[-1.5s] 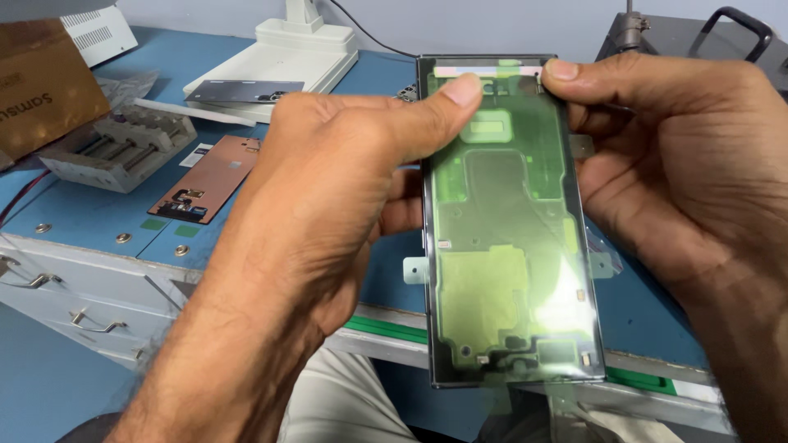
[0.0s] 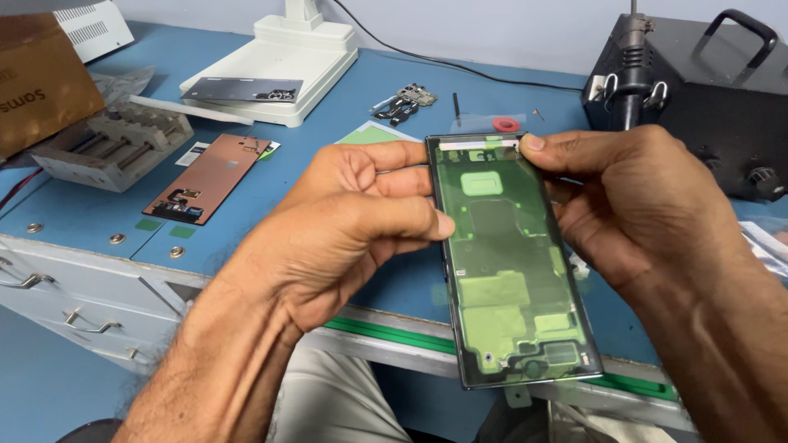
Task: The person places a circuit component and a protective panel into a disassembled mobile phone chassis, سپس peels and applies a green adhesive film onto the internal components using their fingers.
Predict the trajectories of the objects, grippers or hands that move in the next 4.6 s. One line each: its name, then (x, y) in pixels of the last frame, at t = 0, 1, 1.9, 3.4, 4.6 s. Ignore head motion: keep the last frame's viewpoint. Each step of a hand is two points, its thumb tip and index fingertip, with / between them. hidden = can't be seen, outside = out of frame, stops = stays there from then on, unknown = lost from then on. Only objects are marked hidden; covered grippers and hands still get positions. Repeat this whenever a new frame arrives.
phone chassis covered with green adhesive film: (510, 252) (510, 235) (442, 248) (427, 235) (391, 215)
left hand: (443, 220)/(471, 168) (444, 193)/(428, 137) (408, 152)/(453, 123) (385, 154)/(430, 131) (303, 132)/(352, 104)
right hand: (542, 136)/(521, 140) (549, 135)/(531, 138) (438, 186)/(447, 203) (402, 311)/(411, 306) (469, 233)/(466, 232)

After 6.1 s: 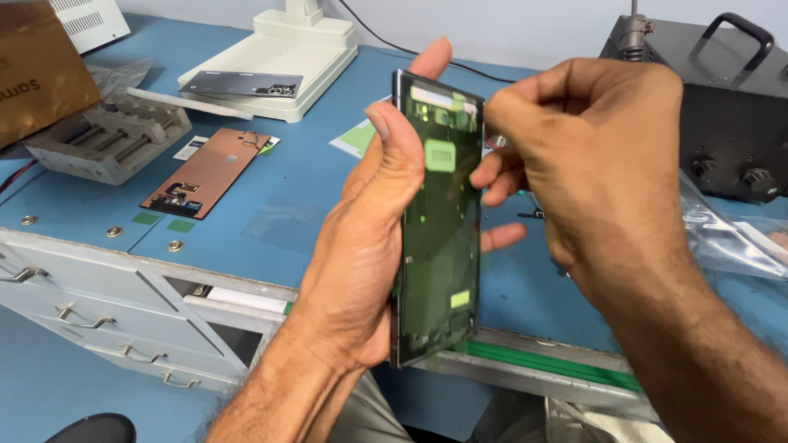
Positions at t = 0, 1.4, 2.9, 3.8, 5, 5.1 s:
phone chassis covered with green adhesive film: (438, 217) (410, 226) (402, 222) (399, 209) (414, 242) (415, 243)
left hand: (375, 90)/(444, 56) (351, 125)/(407, 107) (318, 123)/(379, 100) (302, 110)/(379, 63) (339, 138)/(424, 101) (333, 141)/(415, 100)
right hand: (496, 107)/(496, 113) (406, 318)/(414, 327) (468, 300)/(480, 295) (474, 261)/(468, 273) (466, 147)/(487, 163) (460, 140)/(490, 145)

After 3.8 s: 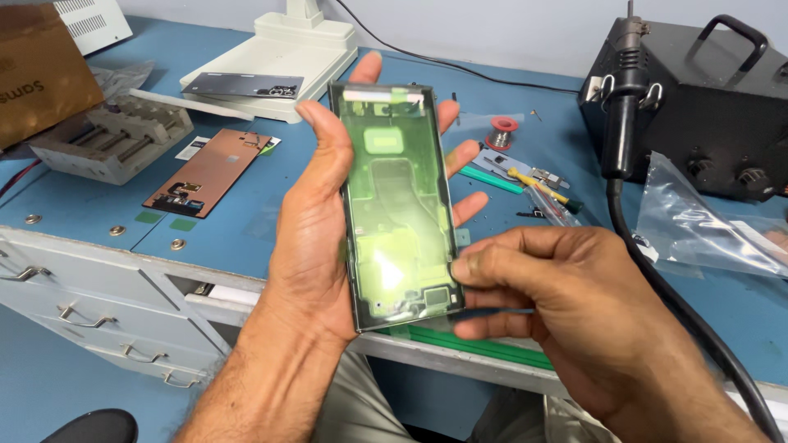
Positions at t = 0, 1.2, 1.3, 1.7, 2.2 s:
phone chassis covered with green adhesive film: (396, 207) (411, 239) (412, 240) (410, 237) (387, 278)
left hand: (301, 109)/(376, 63) (337, 136)/(420, 101) (330, 139)/(411, 99) (321, 127)/(415, 102) (331, 136)/(458, 221)
right hand: (471, 258)/(465, 270) (462, 145)/(482, 161) (455, 139)/(485, 143) (469, 142)/(474, 128) (453, 202)/(444, 211)

